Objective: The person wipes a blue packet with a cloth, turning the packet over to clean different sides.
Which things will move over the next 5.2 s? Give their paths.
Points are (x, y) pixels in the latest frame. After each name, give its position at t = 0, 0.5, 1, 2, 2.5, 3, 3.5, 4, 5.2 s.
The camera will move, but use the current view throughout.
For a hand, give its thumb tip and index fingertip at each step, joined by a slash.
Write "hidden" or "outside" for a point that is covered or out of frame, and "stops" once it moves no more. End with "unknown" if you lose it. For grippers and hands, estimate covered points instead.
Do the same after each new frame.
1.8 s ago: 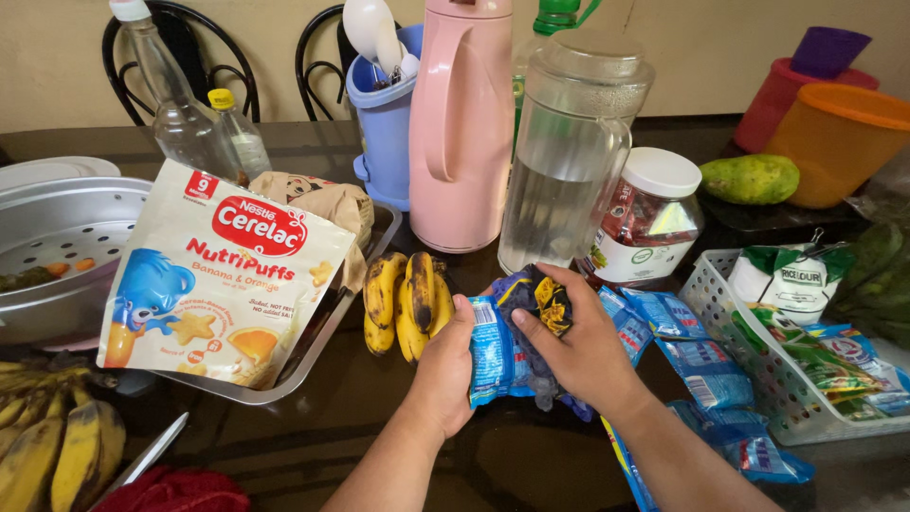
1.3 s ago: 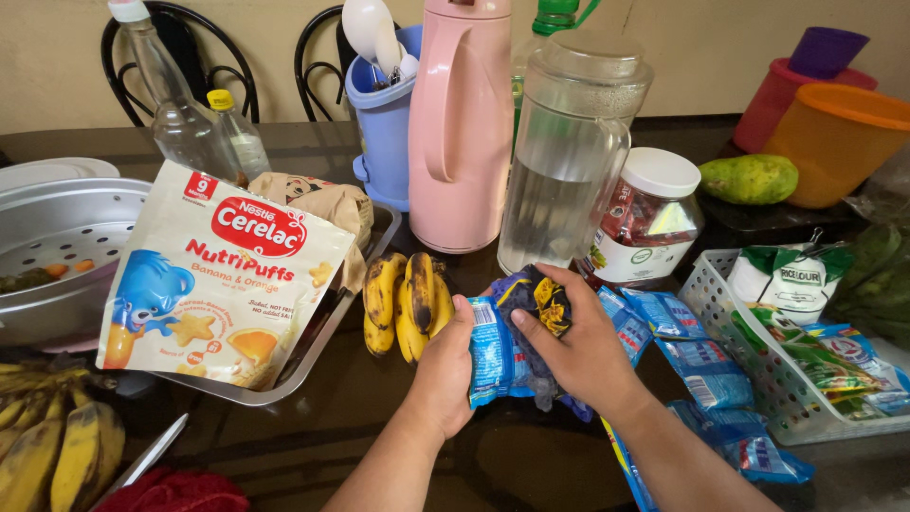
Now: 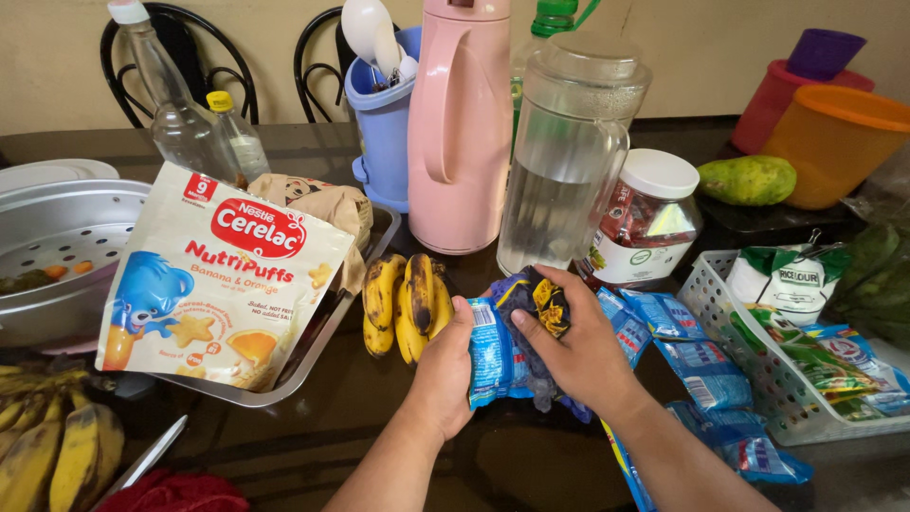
blue sachet packet: (496, 353) (496, 352) (496, 352) (495, 351) (496, 352) (497, 352) (496, 352) (488, 373) (500, 352)
purple, black and yellow cloth: (536, 311) (536, 311) (536, 311) (536, 309) (536, 309) (536, 309) (537, 307) (504, 322) (539, 304)
right hand: (518, 316)/(542, 268) (519, 318)/(543, 269) (519, 316)/(544, 269) (522, 314)/(547, 267) (522, 314)/(546, 267) (522, 314)/(546, 267) (523, 313)/(547, 266) (500, 342)/(516, 281) (521, 315)/(546, 266)

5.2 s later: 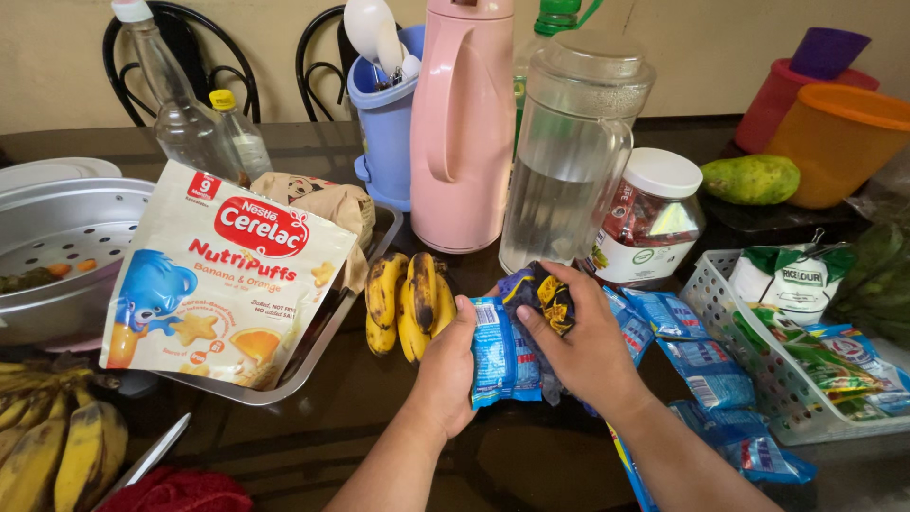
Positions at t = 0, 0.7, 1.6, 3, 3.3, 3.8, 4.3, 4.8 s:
blue sachet packet: (502, 351) (502, 352) (503, 352) (499, 326) (502, 372) (487, 358) (497, 324) (493, 320)
purple, black and yellow cloth: (542, 303) (544, 300) (544, 299) (500, 412) (524, 336) (505, 358) (506, 378) (499, 384)
right hand: (523, 314)/(549, 265) (526, 309)/(551, 263) (528, 308)/(553, 263) (501, 441)/(480, 396) (510, 355)/(516, 306) (493, 390)/(491, 332) (521, 406)/(495, 352) (505, 411)/(487, 359)

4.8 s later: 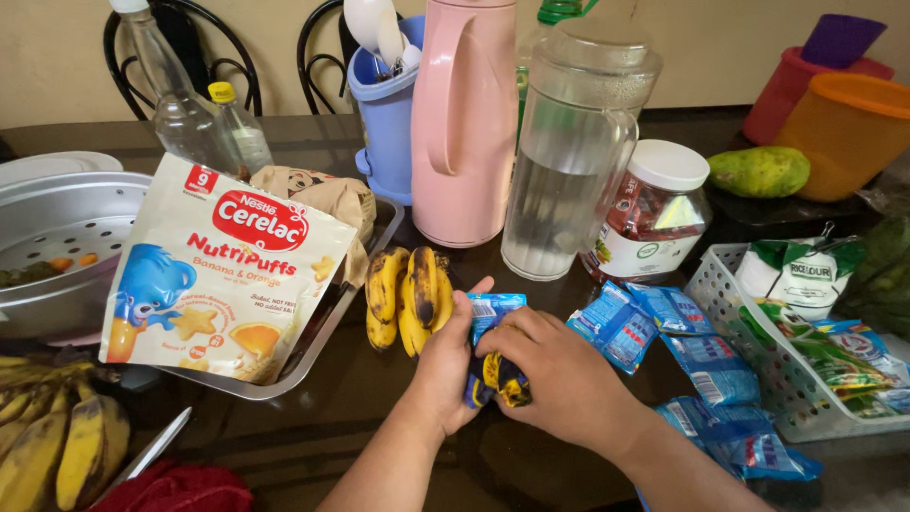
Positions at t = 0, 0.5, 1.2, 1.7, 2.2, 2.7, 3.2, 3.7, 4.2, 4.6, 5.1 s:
blue sachet packet: (492, 316) (494, 339) (507, 357) (512, 351) (519, 356) (519, 358) (519, 357) (517, 364) (514, 352) (517, 362) (521, 364)
purple, black and yellow cloth: (498, 380) (520, 353) (533, 306) (573, 288) (548, 291) (547, 291) (549, 292) (522, 310) (554, 296) (524, 299) (523, 300)
left hand: (455, 294)/(495, 280) (472, 299)/(497, 282) (490, 305)/(516, 302) (494, 306)/(520, 311) (509, 316)/(531, 319) (511, 324)/(529, 321) (505, 344)/(526, 324) (502, 360)/(523, 309) (501, 359)/(524, 305) (505, 362)/(528, 326) (509, 365)/(520, 343)
right hand: (504, 407)/(485, 354) (522, 388)/(511, 323) (523, 317)/(535, 271) (558, 285)/(581, 248) (538, 308)/(548, 265) (539, 309)/(547, 264) (543, 306)/(552, 263) (515, 324)/(529, 276) (543, 298)/(566, 259) (534, 332)/(524, 282) (531, 334)/(518, 282)

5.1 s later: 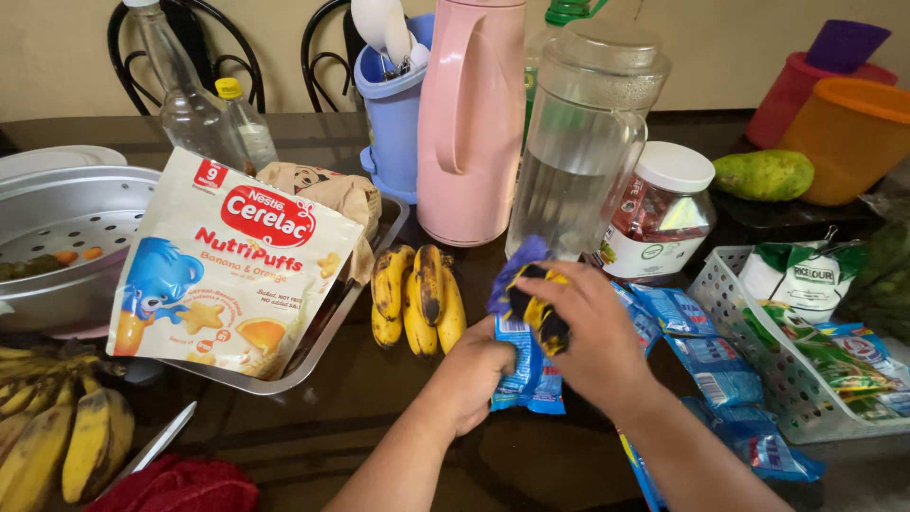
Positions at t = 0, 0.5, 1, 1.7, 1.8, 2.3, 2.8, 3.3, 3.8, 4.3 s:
blue sachet packet: (526, 363) (528, 361) (524, 348) (520, 353) (518, 346) (531, 343) (539, 338) (553, 368) (550, 351) (546, 354)
purple, black and yellow cloth: (530, 299) (538, 291) (559, 286) (554, 299) (566, 297) (582, 297) (627, 286) (580, 307) (602, 285) (590, 300)
left hand: (514, 364)/(525, 342) (515, 363)/(536, 332) (515, 321)/(527, 299) (506, 306)/(523, 308) (502, 304)/(511, 312) (524, 320)/(526, 308) (538, 329)/(538, 306) (562, 368)/(557, 326) (556, 349)/(555, 326) (552, 348)/(552, 320)
right hand: (537, 333)/(526, 280) (537, 320)/(536, 270) (555, 310)/(557, 260) (541, 312)/(565, 262) (551, 296)/(572, 257) (556, 298)/(577, 258) (610, 268)/(641, 240) (554, 345)/(561, 274) (575, 293)/(600, 245) (559, 328)/(567, 256)

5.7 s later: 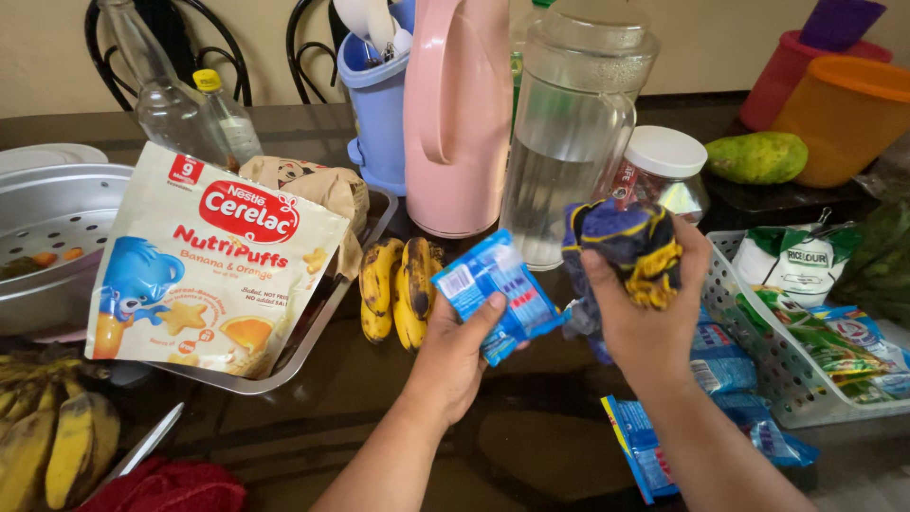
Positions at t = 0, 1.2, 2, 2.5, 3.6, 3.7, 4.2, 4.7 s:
blue sachet packet: (496, 296) (469, 279) (467, 277) (471, 275) (491, 297) (475, 280) (494, 313) (503, 325)
purple, black and yellow cloth: (623, 263) (532, 296) (513, 322) (502, 351) (553, 283) (511, 312) (519, 305) (520, 295)
left hand: (495, 294)/(494, 271) (477, 295)/(469, 259) (473, 295)/(467, 264) (458, 286)/(470, 266) (462, 285)/(488, 275) (446, 282)/(500, 280) (435, 279)/(515, 274) (453, 283)/(523, 281)
right hand: (579, 263)/(642, 220) (518, 318)/(530, 266) (511, 352)/(506, 295) (502, 374)/(488, 316) (533, 304)/(553, 251) (500, 350)/(502, 292) (505, 337)/(505, 276) (509, 324)/(512, 262)

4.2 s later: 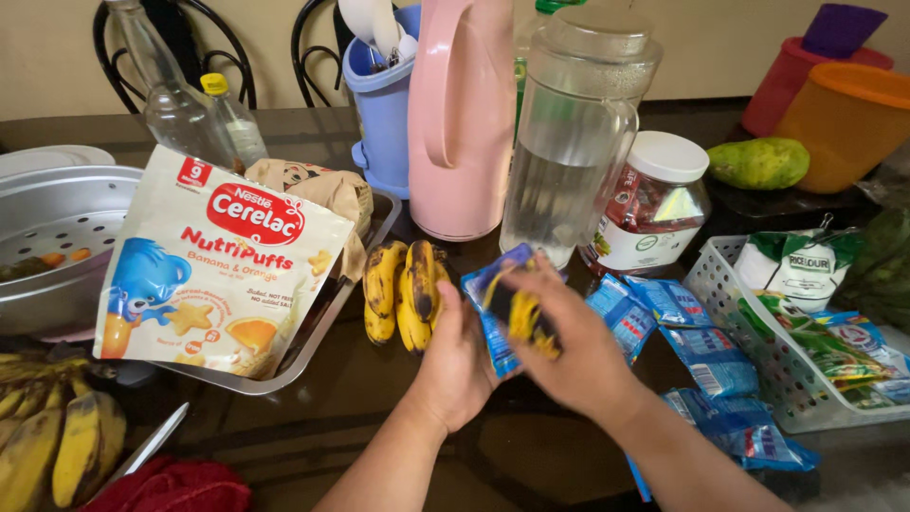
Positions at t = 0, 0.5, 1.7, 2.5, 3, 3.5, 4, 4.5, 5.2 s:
blue sachet packet: (498, 316) (507, 328) (501, 304) (485, 333) (476, 294) (491, 323) (489, 343) (464, 288) (446, 285)
purple, black and yellow cloth: (523, 309) (524, 298) (575, 320) (521, 299) (477, 370) (559, 296) (517, 297) (474, 352) (473, 359)
left hand: (440, 282)/(519, 277) (458, 286)/(527, 284) (462, 286)/(497, 274) (430, 277)/(511, 277) (413, 279)/(509, 282) (430, 280)/(510, 286) (440, 280)/(522, 286) (399, 276)/(507, 285) (383, 278)/(483, 266)
right hand: (509, 339)/(509, 279) (513, 327)/(516, 266) (563, 276)/(543, 269) (506, 327)/(516, 264) (488, 404)/(454, 346) (533, 316)/(553, 258) (505, 318)/(519, 262) (482, 397)/(453, 338) (487, 390)/(452, 339)

